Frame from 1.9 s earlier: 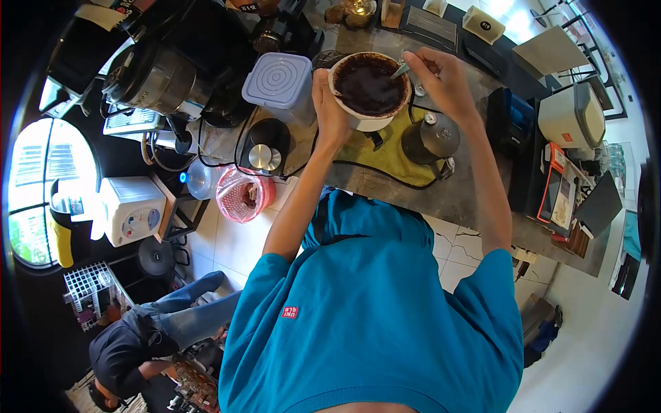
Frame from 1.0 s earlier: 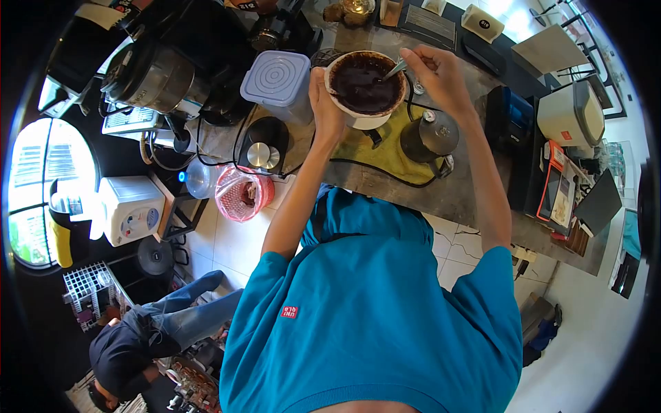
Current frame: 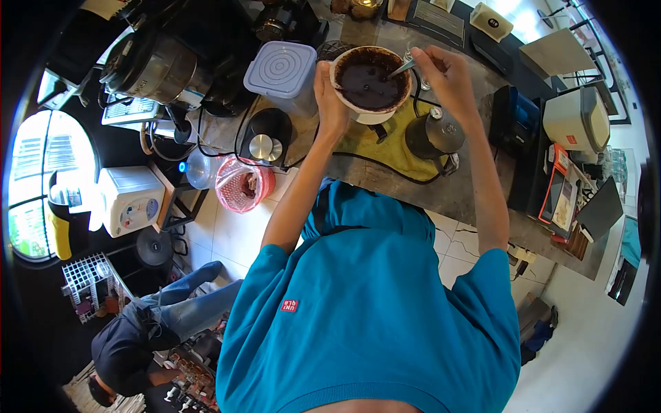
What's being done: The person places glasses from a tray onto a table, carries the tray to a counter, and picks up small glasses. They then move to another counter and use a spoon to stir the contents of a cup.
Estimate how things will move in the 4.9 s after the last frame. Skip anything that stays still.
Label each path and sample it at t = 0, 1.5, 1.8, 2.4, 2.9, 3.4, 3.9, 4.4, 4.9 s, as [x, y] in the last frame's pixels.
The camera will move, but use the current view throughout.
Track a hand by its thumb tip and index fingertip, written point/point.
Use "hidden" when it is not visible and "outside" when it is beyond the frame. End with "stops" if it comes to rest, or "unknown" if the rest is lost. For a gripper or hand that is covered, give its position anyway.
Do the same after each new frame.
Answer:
right hand: [415, 52]/[422, 69] [421, 45]/[427, 65] [399, 53]/[411, 71] [410, 51]/[417, 66] [421, 45]/[422, 66] [409, 61]/[420, 76] [417, 48]/[421, 54] [404, 61]/[408, 55] [405, 70]/[413, 74]

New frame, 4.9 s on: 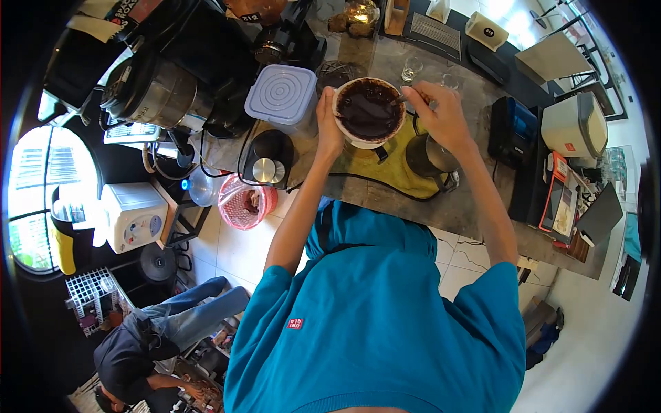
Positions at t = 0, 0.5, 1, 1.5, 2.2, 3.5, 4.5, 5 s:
metal spoon: [397, 100] [389, 85] [399, 94] [401, 95] [403, 95] [384, 104] [390, 98] [394, 114]
right hand: [404, 93]/[411, 95] [413, 65]/[418, 82] [412, 77]/[421, 91] [419, 78]/[423, 94] [422, 76]/[430, 93] [388, 91]/[398, 94] [393, 88]/[404, 91] [402, 106]/[412, 109]

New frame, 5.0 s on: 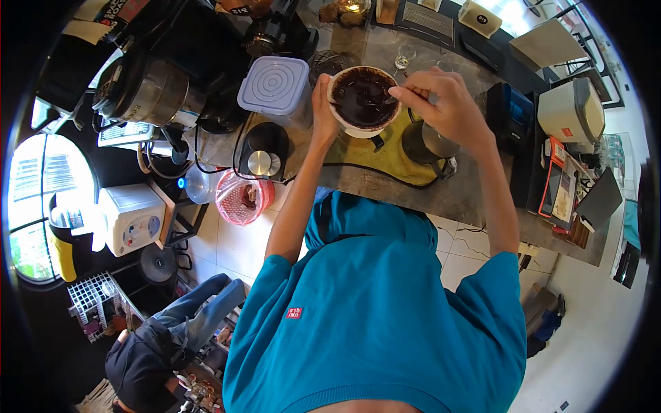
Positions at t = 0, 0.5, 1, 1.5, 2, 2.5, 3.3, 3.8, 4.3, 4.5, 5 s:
metal spoon: [389, 100] [381, 115] [377, 96] [383, 93] [378, 119] [377, 102] [386, 84] [377, 100] [380, 97] [384, 96] [366, 101]
right hand: [397, 92]/[407, 94] [392, 120]/[402, 115] [379, 95]/[390, 92] [386, 88]/[395, 90] [389, 126]/[396, 122] [380, 102]/[390, 102] [389, 70]/[396, 85] [387, 88]/[402, 98] [379, 93]/[393, 97] [387, 89]/[401, 96] [367, 100]/[378, 102]

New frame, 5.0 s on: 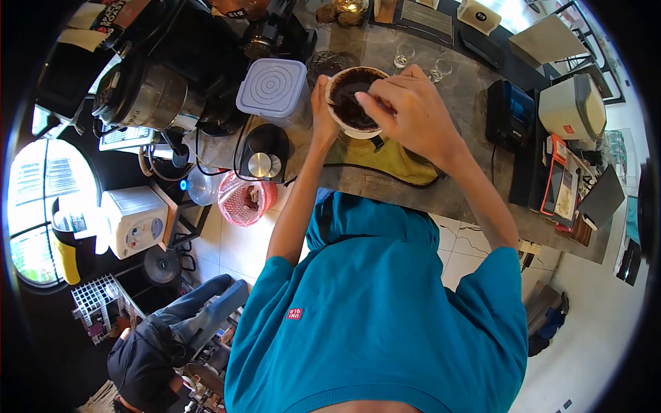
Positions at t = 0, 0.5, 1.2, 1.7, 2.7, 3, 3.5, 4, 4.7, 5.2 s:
metal spoon: [364, 102] [393, 80] [387, 91] [397, 89] [392, 84] [396, 88] [390, 88] [400, 87] [394, 82] [391, 90]
left hand: [320, 78]/[340, 84] [320, 78]/[341, 85] [321, 78]/[339, 87] [321, 78]/[339, 87] [321, 78]/[339, 89] [322, 78]/[339, 88] [322, 77]/[339, 88] [319, 78]/[333, 91] [322, 78]/[337, 91] [331, 119]/[335, 88]
right hand: [364, 101]/[375, 103] [399, 71]/[408, 74] [407, 70]/[403, 83] [421, 71]/[417, 80] [396, 87]/[398, 77] [402, 81]/[409, 82] [411, 74]/[413, 90] [411, 78]/[421, 81] [418, 73]/[421, 78] [408, 78]/[409, 93]

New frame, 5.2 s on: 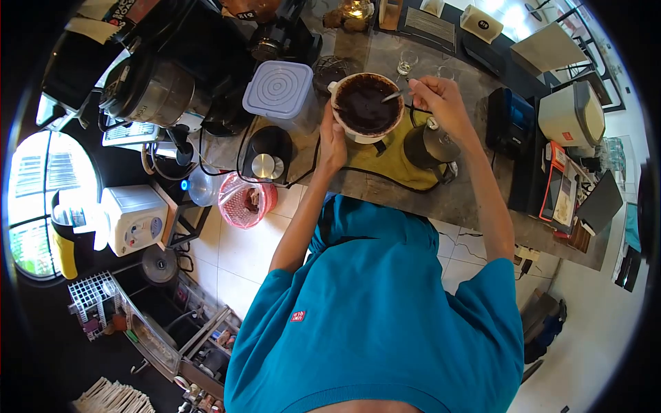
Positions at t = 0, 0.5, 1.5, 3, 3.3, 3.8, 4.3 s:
metal spoon: [395, 95] [402, 88] [404, 87] [398, 95] [405, 104] [395, 104] [397, 116]
left hand: [336, 121]/[340, 92] [379, 134]/[346, 93] [370, 128]/[355, 104] [370, 130]/[361, 110] [369, 130]/[363, 106] [372, 132]/[365, 95] [368, 134]/[365, 109]
right hand: [411, 84]/[412, 98] [423, 76]/[428, 87] [421, 78]/[423, 93] [429, 89]/[425, 105] [419, 100]/[423, 111] [428, 105]/[418, 120] [428, 120]/[415, 131]

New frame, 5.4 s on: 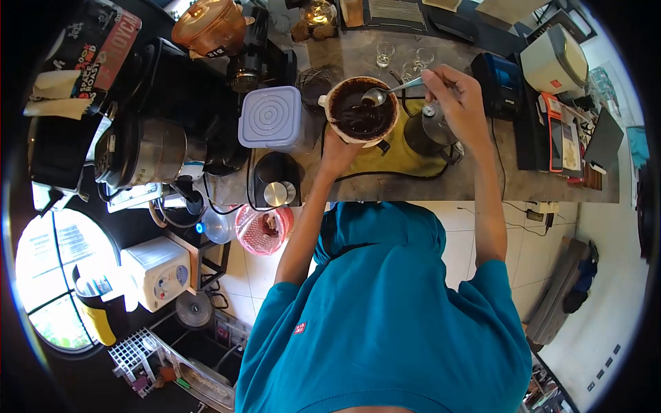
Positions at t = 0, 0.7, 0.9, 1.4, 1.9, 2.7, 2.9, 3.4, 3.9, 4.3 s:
metal spoon: [396, 89] [389, 91] [385, 89] [394, 91] [394, 88] [390, 95] [395, 91] [395, 102] [395, 110] [398, 114]
left hand: [371, 133]/[359, 110] [371, 132]/[358, 109] [373, 130]/[358, 107] [380, 129]/[360, 99] [383, 129]/[363, 96] [378, 129]/[358, 97] [375, 129]/[356, 99] [376, 131]/[356, 99] [377, 139]/[366, 102] [375, 142]/[365, 105]
right hand: [426, 73]/[423, 86] [404, 75]/[407, 92] [415, 66]/[413, 85] [408, 80]/[413, 91] [427, 70]/[423, 87] [416, 79]/[416, 98] [422, 77]/[421, 94] [409, 95]/[413, 110] [413, 102]/[413, 119] [414, 109]/[414, 124]

